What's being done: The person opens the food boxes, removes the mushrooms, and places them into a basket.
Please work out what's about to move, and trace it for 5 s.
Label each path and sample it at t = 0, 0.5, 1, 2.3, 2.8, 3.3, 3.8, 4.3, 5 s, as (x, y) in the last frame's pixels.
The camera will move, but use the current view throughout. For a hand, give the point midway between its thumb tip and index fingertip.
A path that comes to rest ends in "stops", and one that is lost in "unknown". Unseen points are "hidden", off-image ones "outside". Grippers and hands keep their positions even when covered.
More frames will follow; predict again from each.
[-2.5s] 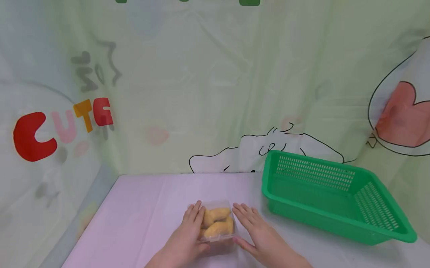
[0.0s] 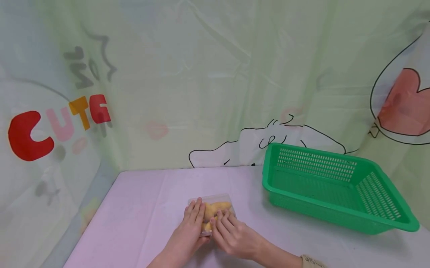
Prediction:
yellow mushroom: (214, 208) (214, 208) (214, 208) (214, 208) (214, 208) (212, 206) (222, 191) (250, 174) (282, 172)
left hand: (216, 222) (217, 221) (212, 209) (211, 213) (211, 213) unknown
right hand: (222, 225) (221, 227) (227, 212) (227, 196) (227, 207) (224, 204) (234, 192) (262, 177) (292, 173)

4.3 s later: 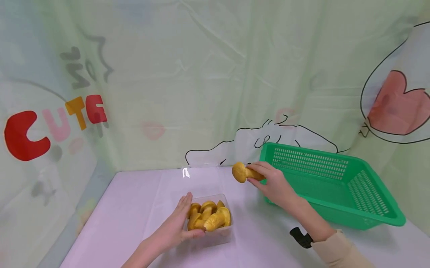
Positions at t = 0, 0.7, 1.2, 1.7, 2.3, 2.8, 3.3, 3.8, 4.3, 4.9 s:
yellow mushroom: (245, 173) (276, 170) (280, 176) (278, 181) (268, 182) stops
right hand: (257, 175) (286, 171) (291, 177) (288, 180) (282, 177) (252, 187) (232, 207) (228, 215) stops

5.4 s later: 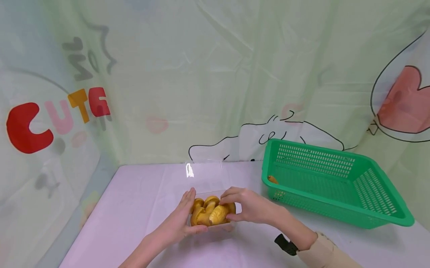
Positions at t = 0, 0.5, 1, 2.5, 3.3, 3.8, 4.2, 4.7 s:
yellow mushroom: (220, 214) (224, 203) (244, 186) hidden (319, 193) stops
right hand: (233, 212) (235, 204) (255, 188) (294, 174) (276, 173) (251, 183) (232, 199) (220, 214)

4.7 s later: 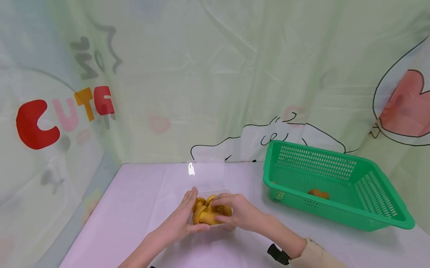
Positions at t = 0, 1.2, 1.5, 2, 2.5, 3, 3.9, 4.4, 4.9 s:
large yellow mushroom: (208, 217) (209, 217) (210, 215) (213, 212) (220, 199) (261, 170) (286, 174) (302, 176) (322, 177)
right hand: (222, 213) (221, 218) (222, 215) (224, 211) (232, 198) (273, 171) (300, 175) (299, 173) (278, 172)

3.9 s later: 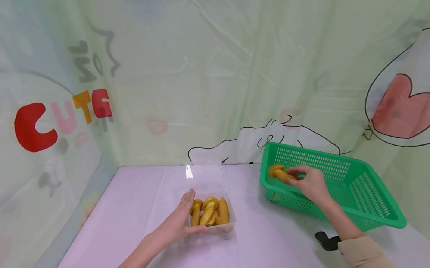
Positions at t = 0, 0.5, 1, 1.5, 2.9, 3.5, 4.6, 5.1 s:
large yellow mushroom: (282, 175) (296, 176) (316, 177) stops
yellow mushroom: (208, 210) (208, 210) (208, 210) (208, 210) (207, 209) (207, 208) (244, 178) (281, 170)
right hand: (296, 176) (295, 173) (274, 173) (238, 189) (220, 199) (221, 198) (259, 169) (298, 164)

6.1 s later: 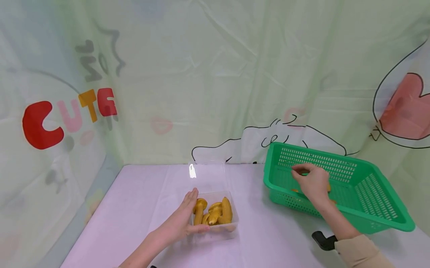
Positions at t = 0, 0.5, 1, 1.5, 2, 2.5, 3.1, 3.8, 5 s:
yellow mushroom: (296, 182) (309, 186) (309, 186) (309, 186) (309, 186) (309, 186) (309, 186) (309, 186) hidden
yellow mushroom: (215, 214) (215, 214) (215, 214) (215, 214) (215, 213) (216, 209) (214, 201) (235, 182) (280, 175)
right hand: (302, 170) (280, 168) (236, 190) (220, 216) (217, 220) (220, 208) (226, 193) (254, 171) (295, 166)

